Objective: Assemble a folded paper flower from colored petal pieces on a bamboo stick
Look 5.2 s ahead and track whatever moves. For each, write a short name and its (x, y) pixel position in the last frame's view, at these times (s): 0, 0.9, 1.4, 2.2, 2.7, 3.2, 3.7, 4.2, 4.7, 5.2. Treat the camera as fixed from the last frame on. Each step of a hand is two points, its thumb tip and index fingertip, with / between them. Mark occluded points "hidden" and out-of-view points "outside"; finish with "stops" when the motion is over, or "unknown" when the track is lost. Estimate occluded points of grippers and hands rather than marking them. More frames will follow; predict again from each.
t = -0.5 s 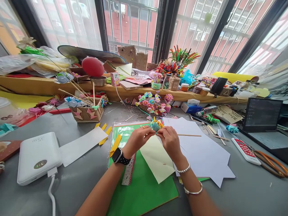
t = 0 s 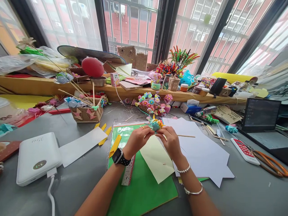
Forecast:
teal and yellow folded paper flower: (156, 125) (150, 130) (151, 127) (152, 127) stops
thin bamboo stick: (173, 135) (163, 138) (165, 137) (166, 136) (166, 137) (165, 136) (165, 137) (165, 138) (164, 137) (168, 140)
left hand: (153, 133)/(155, 134) (141, 120)/(147, 126) (148, 125)/(150, 119) (149, 126)/(151, 123) (149, 125)/(151, 119) (149, 125)/(150, 119) (150, 126)/(153, 120) (150, 127)/(153, 123) (150, 126)/(152, 125) (148, 125)/(152, 120)
right hand: (157, 133)/(156, 133) (154, 136)/(153, 138) (156, 134)/(155, 136) stops

